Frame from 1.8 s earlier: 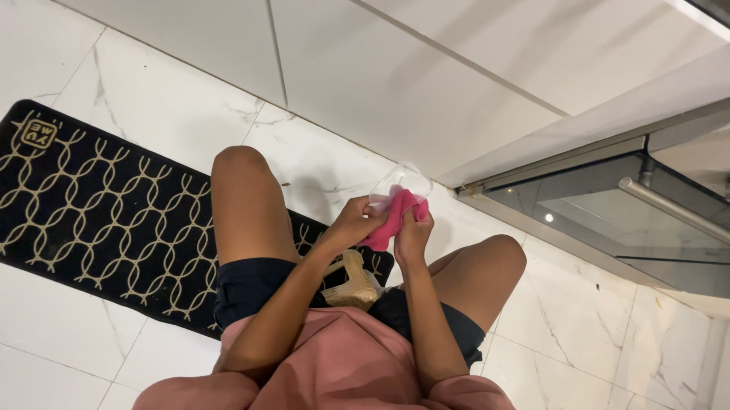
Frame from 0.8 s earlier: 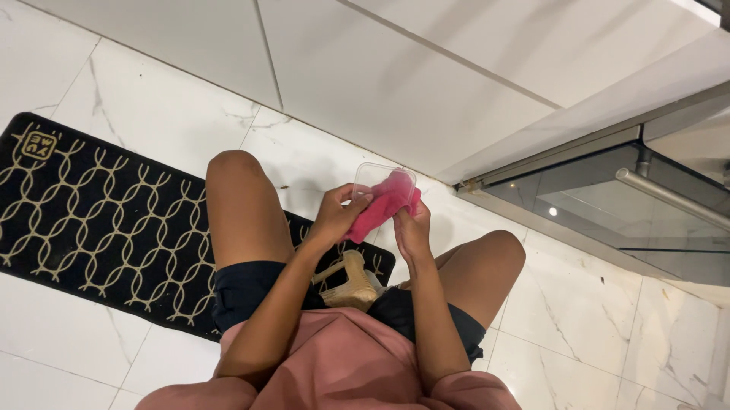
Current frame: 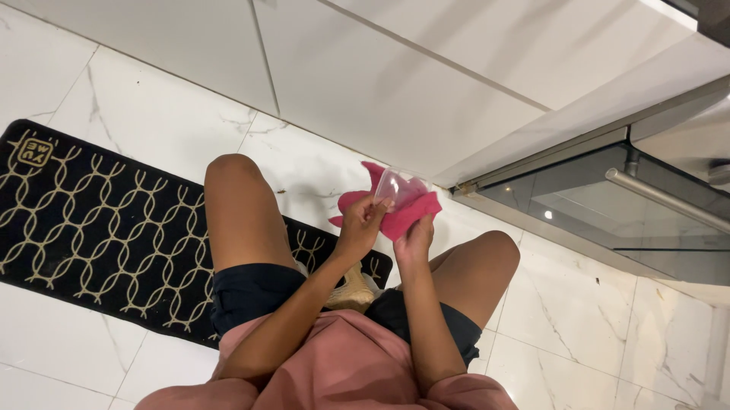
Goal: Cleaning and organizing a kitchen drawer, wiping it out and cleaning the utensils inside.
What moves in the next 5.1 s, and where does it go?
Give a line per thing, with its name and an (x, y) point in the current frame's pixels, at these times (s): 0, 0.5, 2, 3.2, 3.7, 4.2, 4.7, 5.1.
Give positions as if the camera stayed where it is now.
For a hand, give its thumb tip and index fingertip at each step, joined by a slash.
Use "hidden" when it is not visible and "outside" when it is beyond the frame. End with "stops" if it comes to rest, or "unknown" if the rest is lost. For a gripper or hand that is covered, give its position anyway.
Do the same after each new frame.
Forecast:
pink cloth: (405, 210) (388, 218) (381, 235) (380, 232) (381, 224) (379, 214) (394, 219) (399, 208)
clear square plastic lid: (398, 195) (383, 192) (373, 200) (357, 233) (360, 226) (333, 98) outside outside
left hand: (387, 203)/(393, 206) (366, 197)/(371, 202) (360, 196)/(364, 202) (363, 218)/(360, 227) (365, 208)/(366, 217) (312, 106)/(321, 100) outside outside
right hand: (423, 198)/(417, 184) (390, 213)/(383, 204) (384, 219)/(376, 213) (369, 223)/(363, 222) (381, 209)/(371, 204) (399, 201)/(389, 192) (408, 194)/(395, 188) (406, 186)/(390, 179)

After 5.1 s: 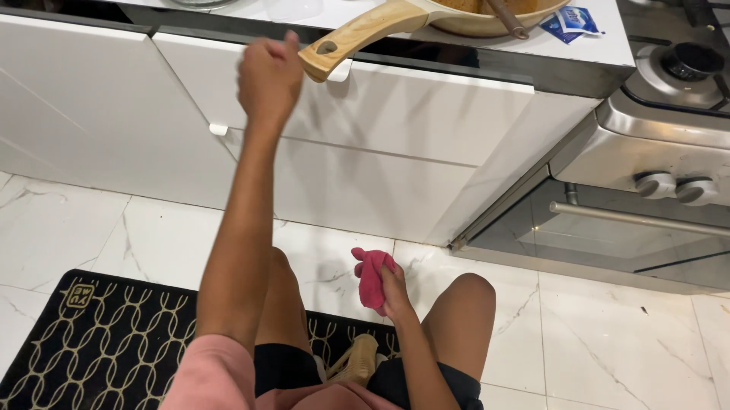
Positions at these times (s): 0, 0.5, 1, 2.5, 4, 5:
pink cloth: (373, 278) (393, 271) (531, 305) (541, 351) hidden (383, 302)
clear square plastic lid: (297, 7) (297, 7) (297, 7) (333, 191) (240, 172) (327, 223)
white utensil drawer: (340, 108) (340, 108) (298, 213) (287, 325) (440, 134) (440, 134)
left hand: (292, 46)/(285, 57) (340, 77)/(348, 91) (315, 203)/(329, 217) (285, 187)/(263, 201) (172, 201)/(187, 206) (274, 233)/(282, 240)
right hand: (373, 257)/(359, 254) (426, 257)/(404, 249) (587, 351)/(581, 285) (560, 368)/(520, 335) unknown

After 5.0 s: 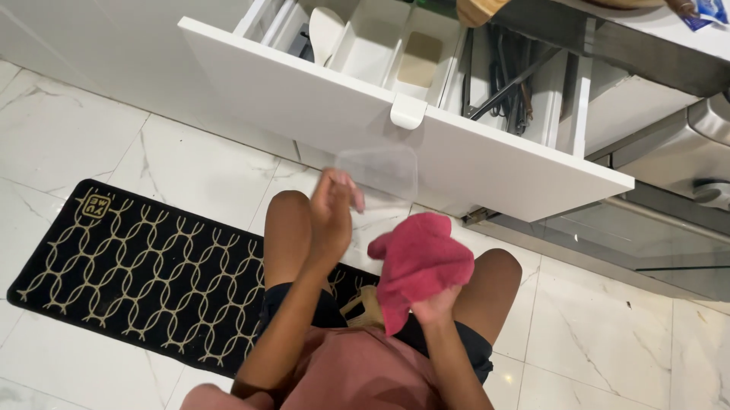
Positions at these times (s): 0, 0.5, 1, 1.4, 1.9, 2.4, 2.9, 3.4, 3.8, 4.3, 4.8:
pink cloth: (419, 264) (396, 245) (400, 244) (404, 245) (389, 248) (394, 248) (413, 241) (392, 246) (416, 234) (421, 225) (412, 244)
clear square plastic lid: (378, 179) (394, 230) (397, 231) (398, 231) (389, 231) (388, 221) (381, 216) (360, 214) (363, 216) (393, 239) (403, 239)
left hand: (344, 179)/(348, 188) (350, 221)/(343, 228) (350, 293)/(333, 289) (360, 212)/(375, 225) (372, 215)/(376, 225) (380, 220)/(383, 229) (368, 213)/(369, 226) (352, 203)/(357, 214) (355, 204)/(365, 212) (385, 222)/(388, 239) (387, 220)/(395, 235)
right hand: (461, 260)/(426, 236) (413, 230)/(406, 227) (416, 230)/(408, 227) (413, 233)/(406, 228) (399, 233)/(396, 234) (406, 231)/(400, 230) (442, 227)/(421, 224) (423, 234)/(406, 230) (453, 237)/(421, 221) (443, 237)/(415, 221) (419, 242)/(414, 232)

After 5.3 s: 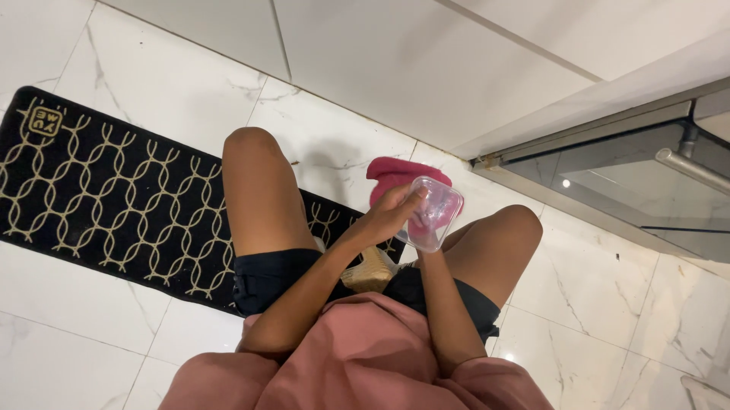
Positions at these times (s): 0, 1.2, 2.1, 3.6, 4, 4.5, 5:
pink cloth: (399, 182) (425, 199) (398, 199) (414, 204) (421, 195) (398, 202) (406, 197)
clear square plastic lid: (429, 213) (414, 180) (375, 176) (404, 182) (405, 178) (387, 177) (393, 169)
left hand: (421, 190)/(427, 201) (402, 187)/(405, 188) (381, 162)/(377, 165) (406, 193)/(414, 184) (407, 193)/(403, 192) (385, 174)/(382, 186) (384, 169)/(389, 189)
right hand: (417, 207)/(414, 194) (429, 184)/(428, 179) (396, 194)/(394, 188) (427, 187)/(422, 182) (430, 183)/(424, 182) (403, 195)/(399, 188) (402, 194)/(401, 186)

